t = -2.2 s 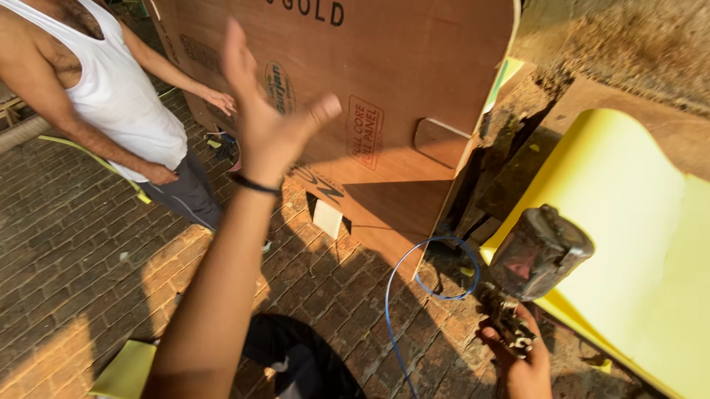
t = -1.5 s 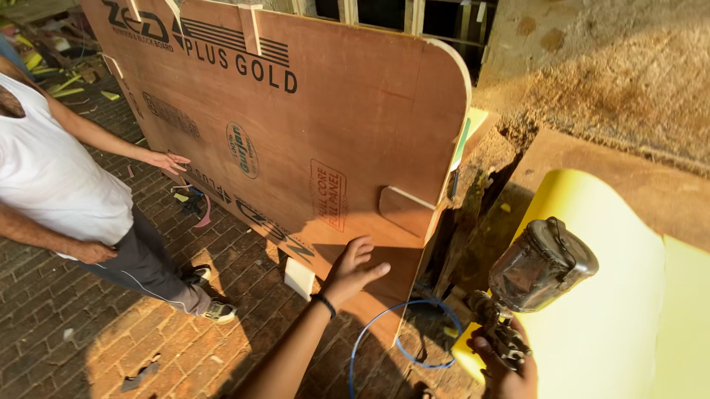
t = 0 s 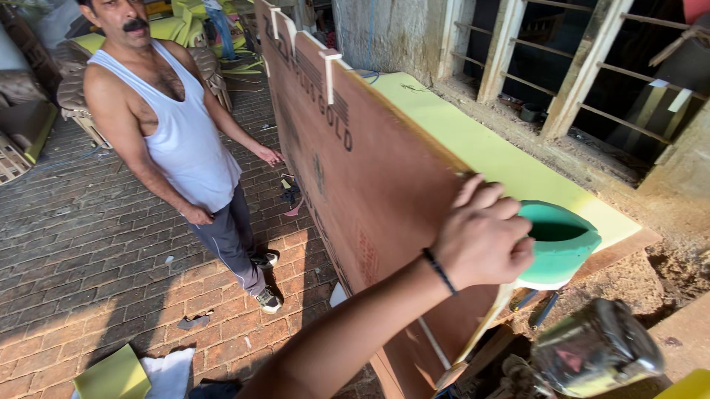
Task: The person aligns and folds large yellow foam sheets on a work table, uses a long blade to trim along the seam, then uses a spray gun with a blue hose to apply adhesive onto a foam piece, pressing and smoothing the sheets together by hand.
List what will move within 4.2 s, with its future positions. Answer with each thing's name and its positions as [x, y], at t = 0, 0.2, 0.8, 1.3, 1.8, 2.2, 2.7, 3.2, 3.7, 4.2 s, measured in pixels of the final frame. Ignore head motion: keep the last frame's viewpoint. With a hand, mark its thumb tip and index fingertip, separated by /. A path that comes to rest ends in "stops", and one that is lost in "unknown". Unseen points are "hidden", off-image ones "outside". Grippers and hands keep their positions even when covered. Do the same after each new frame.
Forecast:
metal spray gun with blue hose: hidden [548, 345] [504, 319] [541, 361] outside outside outside hidden hidden hidden
large printed plywood panel: [344, 183] [341, 175] [342, 169] [343, 180] [353, 181] [359, 191] [359, 191] [359, 191] [359, 191] hidden
left hand: [527, 241]/[513, 238] [500, 241]/[483, 241] [450, 233]/[444, 232] [530, 209]/[519, 209] [580, 213]/[575, 198] outside/[421, 350] outside outside unknown

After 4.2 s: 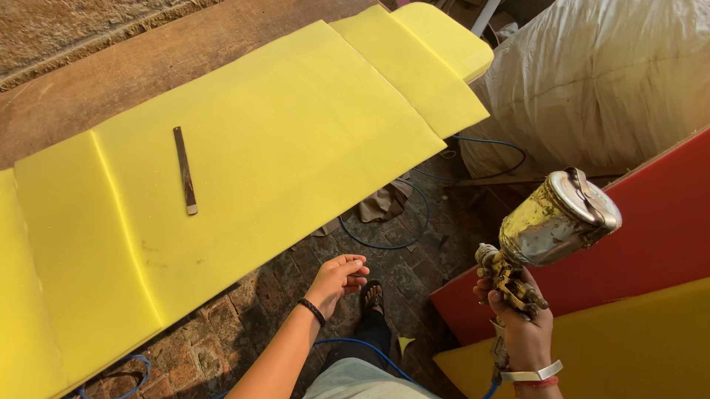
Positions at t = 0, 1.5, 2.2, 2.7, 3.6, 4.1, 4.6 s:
metal spray gun with blue hose: [536, 241] [464, 64] [463, 65] [462, 64] [461, 68] [470, 53] [432, 61]
long seamed yellow foam sheet: [211, 177] [260, 141] [261, 143] [264, 147] [268, 145] [269, 141] [163, 199]
left hand: [357, 260]/[363, 262] [386, 161]/[393, 153] [385, 163]/[390, 156] [388, 165]/[397, 160] [388, 164]/[394, 156] [389, 161]/[396, 153] [388, 161]/[379, 150]
right hand: [492, 288]/[500, 261] [451, 129]/[446, 121] [449, 128]/[445, 123] [450, 127]/[446, 119] [449, 134]/[444, 125] [449, 117]/[446, 109] [417, 134]/[414, 122]

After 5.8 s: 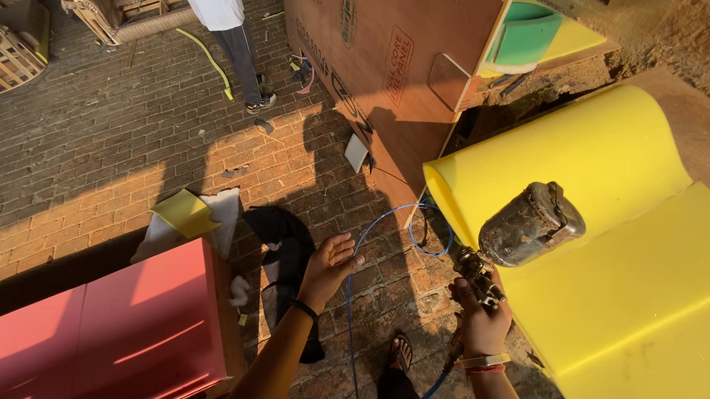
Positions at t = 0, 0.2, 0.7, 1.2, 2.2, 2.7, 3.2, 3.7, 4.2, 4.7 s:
metal spray gun with blue hose: [513, 242] [497, 164] [482, 83] [554, 92] [581, 77] [576, 87] [576, 87] [576, 87] [576, 87] hidden
left hand: [360, 258]/[349, 237] [363, 189]/[354, 177] [328, 53]/[327, 59] [389, 108]/[394, 113] [354, 39]/[343, 42] [367, 28]/[363, 28] [368, 88]/[375, 85] [386, 185]/[394, 185] outside outside
right hand: [462, 281]/[481, 263] [456, 216]/[474, 202] [456, 133]/[473, 125] [520, 124]/[538, 127] [525, 118]/[529, 118] [480, 143]/[483, 143] [422, 171]/[424, 171] [435, 291]/[438, 292] outside outside

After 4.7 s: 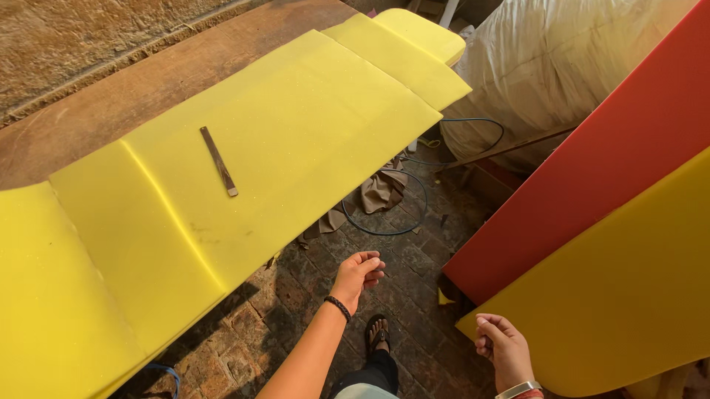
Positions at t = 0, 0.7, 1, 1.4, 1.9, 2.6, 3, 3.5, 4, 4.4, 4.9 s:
long seamed yellow foam sheet: [216, 194] [216, 194] [216, 194] [297, 152] [304, 148] [300, 143] [297, 120] [293, 88] [278, 85] [280, 81] [282, 77]
left hand: [377, 259]/[380, 257] [409, 146]/[408, 152] [417, 151]/[416, 163] [414, 149]/[410, 156] [416, 147]/[414, 152] [413, 137]/[412, 142] [413, 116]/[411, 123] [402, 75]/[399, 81] [373, 51]/[373, 60] [364, 43]/[365, 53] [366, 52]/[368, 64]
right hand: [483, 317]/[479, 317] [455, 143]/[453, 146] [429, 133]/[428, 142] [422, 135]/[423, 138] [423, 131]/[424, 133] [420, 124]/[419, 127] [419, 106]/[417, 110] [410, 66]/[408, 69] [390, 36]/[391, 48] outside/[395, 10] [404, 2]/[397, 10]

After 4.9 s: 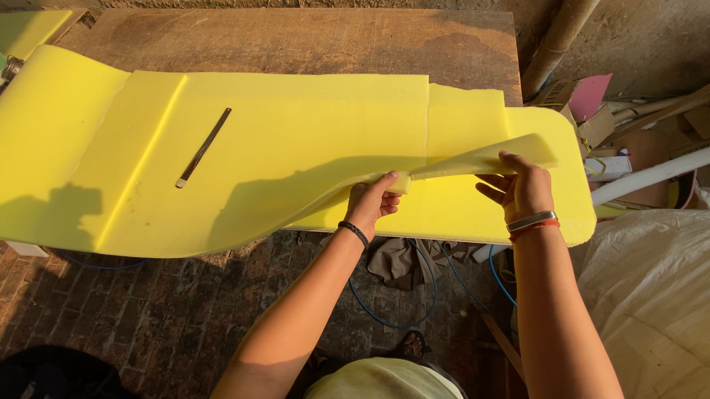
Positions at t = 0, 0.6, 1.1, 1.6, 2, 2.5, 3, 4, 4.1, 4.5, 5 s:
long seamed yellow foam sheet: [244, 150] [257, 174] [274, 172] [277, 180] [277, 187] [269, 194] [268, 192] [261, 171] stops
long flat metal blade: [204, 147] [204, 147] [204, 147] [204, 147] [204, 147] [204, 147] [204, 147] [204, 147] [204, 147] [221, 147] [449, 144]
left hand: [395, 177]/[398, 188] [398, 257]/[400, 262] [470, 190]/[451, 180] [454, 182]/[442, 182] [471, 174]/[459, 173] [426, 185]/[421, 189] [396, 198]/[398, 205] [276, 177]/[264, 172] [239, 173]/[221, 162] [221, 184]/[216, 177] [408, 191]/[411, 180]
right hand: [506, 156]/[498, 155] [501, 229]/[515, 227] [469, 226]/[481, 217] [439, 125]/[429, 131] [418, 102]/[413, 104] [419, 83]/[404, 93] [421, 87]/[407, 104] [361, 139]/[359, 134] [343, 154]/[341, 150] [315, 178]/[315, 177] [431, 184]/[425, 185]

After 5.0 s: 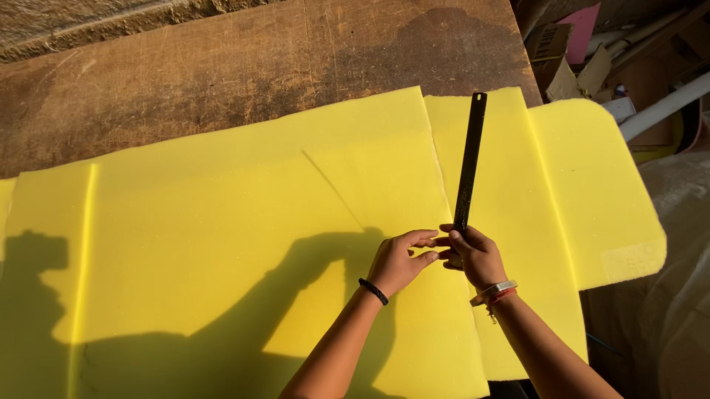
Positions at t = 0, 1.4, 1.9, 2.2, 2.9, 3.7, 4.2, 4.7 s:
long flat metal blade: [468, 177] [457, 160] [451, 159] [452, 162] [457, 180] [456, 192] hidden hidden
left hand: [431, 252]/[430, 234] [421, 211]/[424, 194] [420, 202]/[424, 185] [431, 188]/[436, 171] [444, 166]/[445, 162] [447, 169]/[448, 168] [458, 163]/[458, 167] [468, 153]/[470, 159]
right hand: [456, 233]/[446, 229] [500, 189]/[493, 188] [482, 179]/[469, 168] [480, 180]/[467, 171] [475, 190]/[462, 181] [475, 207]/[464, 196] [484, 219]/[471, 206] [486, 230]/[487, 228]

